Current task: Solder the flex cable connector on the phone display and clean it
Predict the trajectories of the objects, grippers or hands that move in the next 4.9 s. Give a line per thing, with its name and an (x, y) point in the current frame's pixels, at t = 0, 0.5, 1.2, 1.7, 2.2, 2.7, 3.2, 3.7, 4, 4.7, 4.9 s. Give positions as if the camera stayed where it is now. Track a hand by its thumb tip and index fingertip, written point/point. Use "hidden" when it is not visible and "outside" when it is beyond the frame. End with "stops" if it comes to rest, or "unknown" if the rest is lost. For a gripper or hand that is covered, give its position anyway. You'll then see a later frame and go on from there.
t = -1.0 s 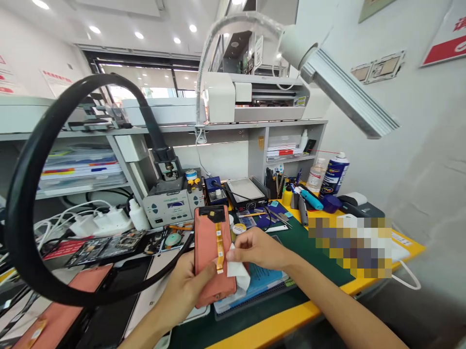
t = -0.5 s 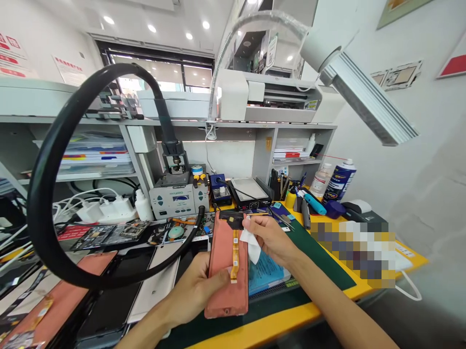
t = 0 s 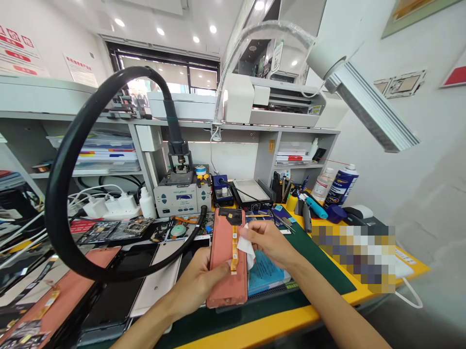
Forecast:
copper-backed phone display with flex cable: (228, 258) (230, 263) (231, 258) (228, 254) (226, 254) (225, 262) (219, 219) (215, 225) (206, 221) stops
white cleaning wipe: (247, 249) (250, 244) (251, 246) (248, 246) (250, 240) (256, 234) (257, 237) (240, 279) (239, 270) (244, 247) (244, 247)
left hand: (240, 262)/(249, 265) (239, 267)/(242, 276) (243, 265)/(244, 267) (239, 260)/(236, 260) (238, 258)/(232, 264) (236, 263)/(226, 271) unknown
right hand: (241, 230)/(246, 242) (244, 227)/(249, 243) (248, 235)/(249, 242) (247, 235)/(246, 244) (248, 229)/(246, 239) (253, 223)/(252, 228) (255, 223)/(253, 225) (241, 268)/(241, 273) (237, 256)/(240, 262) (244, 231)/(242, 239) (244, 232)/(241, 239)

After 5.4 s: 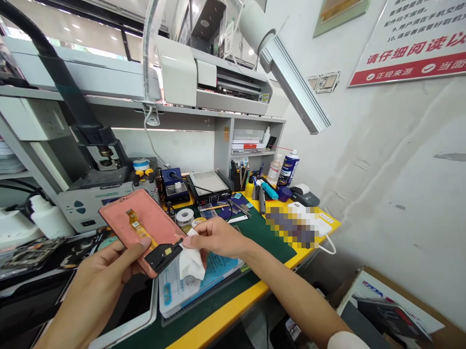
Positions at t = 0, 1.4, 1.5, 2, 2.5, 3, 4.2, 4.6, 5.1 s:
copper-backed phone display with flex cable: (143, 231) (147, 231) (146, 232) (140, 233) (135, 232) (137, 233) (134, 234) (133, 233) (137, 230)
white cleaning wipe: (191, 260) (180, 284) (178, 285) (182, 271) (180, 264) (168, 271) (172, 267) (169, 266) (178, 262)
left hand: (155, 240)/(149, 257) (162, 249)/(156, 258) (159, 248)/(157, 257) (154, 246)/(154, 253) (150, 242)/(152, 249) (153, 243)/(154, 251) (151, 244)/(158, 246) (150, 244)/(155, 248) (156, 245)/(153, 255)
right hand: (184, 244)/(192, 253) (176, 267)/(185, 275) (176, 267)/(184, 275) (180, 259)/(185, 269) (185, 240)/(183, 257) (170, 263)/(174, 269) (172, 256)/(169, 273) (170, 261)/(176, 275) (176, 261)/(184, 262)

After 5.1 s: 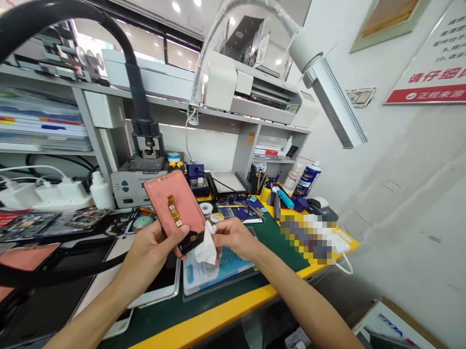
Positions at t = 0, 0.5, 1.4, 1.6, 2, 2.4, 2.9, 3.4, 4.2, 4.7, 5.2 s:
copper-backed phone display with flex cable: (175, 211) (177, 212) (177, 212) (178, 212) (179, 213) (179, 213) (162, 220) (205, 280) (142, 224) (149, 206) (151, 206)
white cleaning wipe: (206, 245) (206, 246) (204, 245) (203, 246) (204, 246) (204, 246) (209, 228) (225, 225) (243, 200) (237, 209) (236, 208)
left hand: (189, 227)/(185, 236) (191, 228)/(187, 233) (192, 227)/(191, 232) (192, 227)/(191, 231) (193, 227)/(193, 230) (193, 228)/(192, 231) (180, 228)/(185, 225) (182, 256)/(206, 241) (171, 221)/(174, 214) (176, 218)/(176, 226) (178, 219)/(177, 228)
right hand: (206, 244)/(209, 248) (207, 242)/(211, 249) (203, 236)/(209, 251) (204, 235)/(208, 253) (204, 235)/(209, 254) (204, 235)/(211, 253) (215, 217)/(215, 231) (222, 219)/(215, 228) (244, 195)/(243, 203) (234, 200)/(232, 204) (234, 209)/(234, 207)

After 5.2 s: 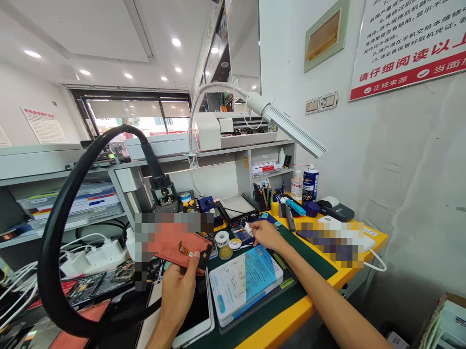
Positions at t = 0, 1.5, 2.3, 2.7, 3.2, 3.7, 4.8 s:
copper-backed phone display with flex cable: (177, 246) (184, 248) (185, 252) (189, 251) (193, 247) (185, 258) (186, 261)
white cleaning wipe: (249, 229) (241, 240) stops
left hand: (200, 253)/(202, 261) (199, 253)/(201, 257) (194, 260)/(193, 265) (197, 259)/(193, 269) (188, 253)/(201, 254) (167, 248)/(198, 237) (174, 254)/(200, 246)
right hand: (247, 230)/(248, 228) (236, 230)/(234, 225) (202, 281)/(208, 283) (200, 275)/(208, 289) (205, 266)/(207, 286) (197, 283)/(204, 304) (193, 295)/(198, 299)

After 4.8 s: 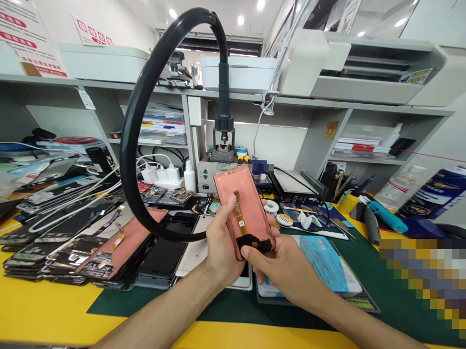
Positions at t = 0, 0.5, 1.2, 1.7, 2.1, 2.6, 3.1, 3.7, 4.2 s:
right hand: (242, 248)/(246, 255) (246, 254)/(252, 265) (243, 253)/(244, 254) (248, 247)/(256, 272) (255, 244)/(257, 278) (260, 239)/(259, 280) (251, 239)/(250, 266) (249, 246)/(251, 268) (256, 245)/(254, 270)

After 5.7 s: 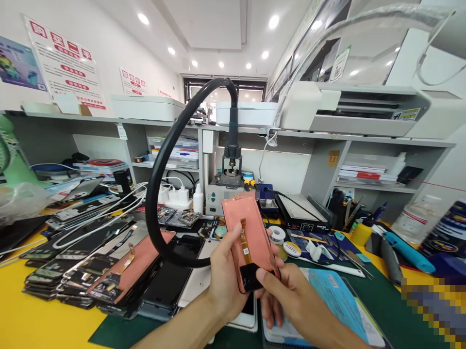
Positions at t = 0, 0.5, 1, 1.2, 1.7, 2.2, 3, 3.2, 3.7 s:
copper-backed phone display with flex cable: (250, 240) (249, 242) (249, 241) (249, 239) (258, 232) (271, 225) (277, 221) (280, 218) (278, 217)
left hand: (241, 223)/(268, 226) (242, 225)/(267, 226) (237, 220)/(266, 230) (236, 219)/(265, 234) (247, 226)/(271, 239) (277, 249)/(280, 258) (264, 234)/(276, 256) (267, 237)/(277, 257) (269, 245)/(279, 252)
right hand: (256, 267)/(254, 297) (250, 261)/(258, 294) (255, 263)/(257, 297) (257, 265)/(261, 304) (267, 262)/(263, 288) (278, 255)/(269, 266) (284, 246)/(278, 264) (286, 245)/(278, 262) (286, 251)/(278, 268)

